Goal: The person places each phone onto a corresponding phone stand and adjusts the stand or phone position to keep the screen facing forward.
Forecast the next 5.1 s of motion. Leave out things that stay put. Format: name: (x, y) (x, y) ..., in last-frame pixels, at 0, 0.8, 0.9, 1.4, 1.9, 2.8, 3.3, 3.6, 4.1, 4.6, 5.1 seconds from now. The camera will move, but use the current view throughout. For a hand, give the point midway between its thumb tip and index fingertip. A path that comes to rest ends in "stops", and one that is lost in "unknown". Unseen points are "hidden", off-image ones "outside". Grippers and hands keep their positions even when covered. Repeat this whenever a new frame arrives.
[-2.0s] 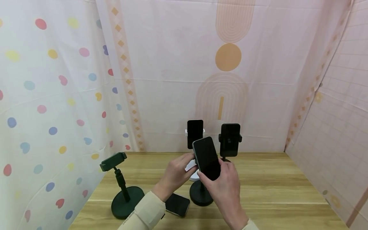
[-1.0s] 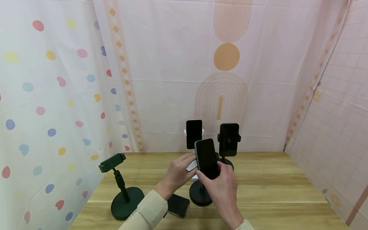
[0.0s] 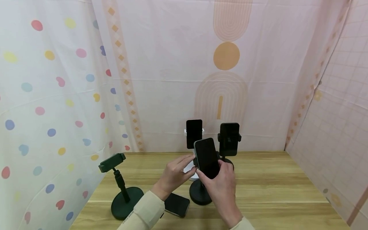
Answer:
right hand: (198, 166) (203, 162) (204, 160) (204, 153) (201, 153) stops

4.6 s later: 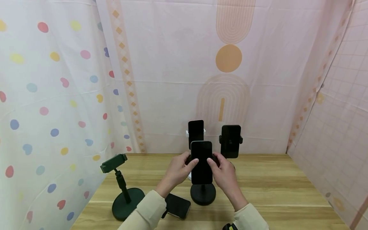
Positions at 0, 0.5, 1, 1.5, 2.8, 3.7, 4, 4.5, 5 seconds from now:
left hand: (188, 160) (188, 161) (187, 162) (188, 162) (188, 160) (189, 165) (189, 168) (185, 180) (182, 182)
right hand: (200, 155) (201, 155) (201, 156) (201, 156) (200, 155) (202, 157) (201, 163) (207, 172) (214, 179)

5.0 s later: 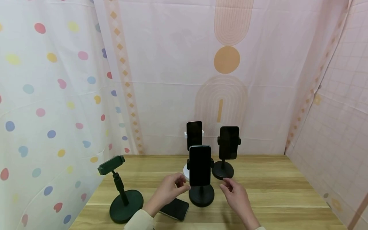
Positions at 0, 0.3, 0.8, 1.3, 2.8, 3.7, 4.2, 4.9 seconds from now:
dark green phone stand: (121, 189) (121, 189) (121, 189) (121, 189) (121, 188) (124, 185) (130, 179) (147, 168)
left hand: (180, 184) (175, 183) (164, 188) (151, 193) (119, 199) (120, 191) (125, 186) (142, 173)
right hand: (213, 181) (214, 184) (215, 195) (217, 199) (217, 200) stops

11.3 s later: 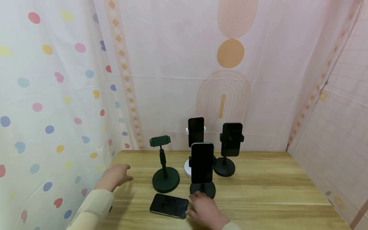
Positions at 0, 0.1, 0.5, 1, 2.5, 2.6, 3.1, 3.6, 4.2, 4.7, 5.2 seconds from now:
black phone with silver edge: (169, 206) (169, 206) (169, 206) (168, 206) (168, 208) (168, 208) (169, 208) (166, 204) (166, 196) (165, 189) (166, 183)
left hand: (124, 172) (123, 174) (123, 177) (123, 179) (128, 179) (128, 179) (128, 178) (127, 177) (131, 169) (135, 161) (141, 146)
right hand: (179, 204) (177, 204) (169, 202) (166, 206) (168, 212) (168, 212) (169, 212) (164, 209) (163, 201) (163, 196) (162, 188)

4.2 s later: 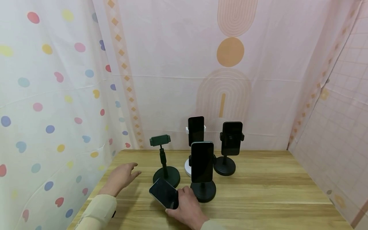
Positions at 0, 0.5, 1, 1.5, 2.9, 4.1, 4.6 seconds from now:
black phone with silver edge: (166, 195) (166, 188) (167, 182) (166, 172) (160, 145) stops
left hand: (131, 169) (135, 160) (141, 146) (145, 143) (145, 145) (149, 143) (149, 140)
right hand: (164, 200) (163, 195) (162, 187) (159, 177) (152, 151) (155, 150) (158, 151)

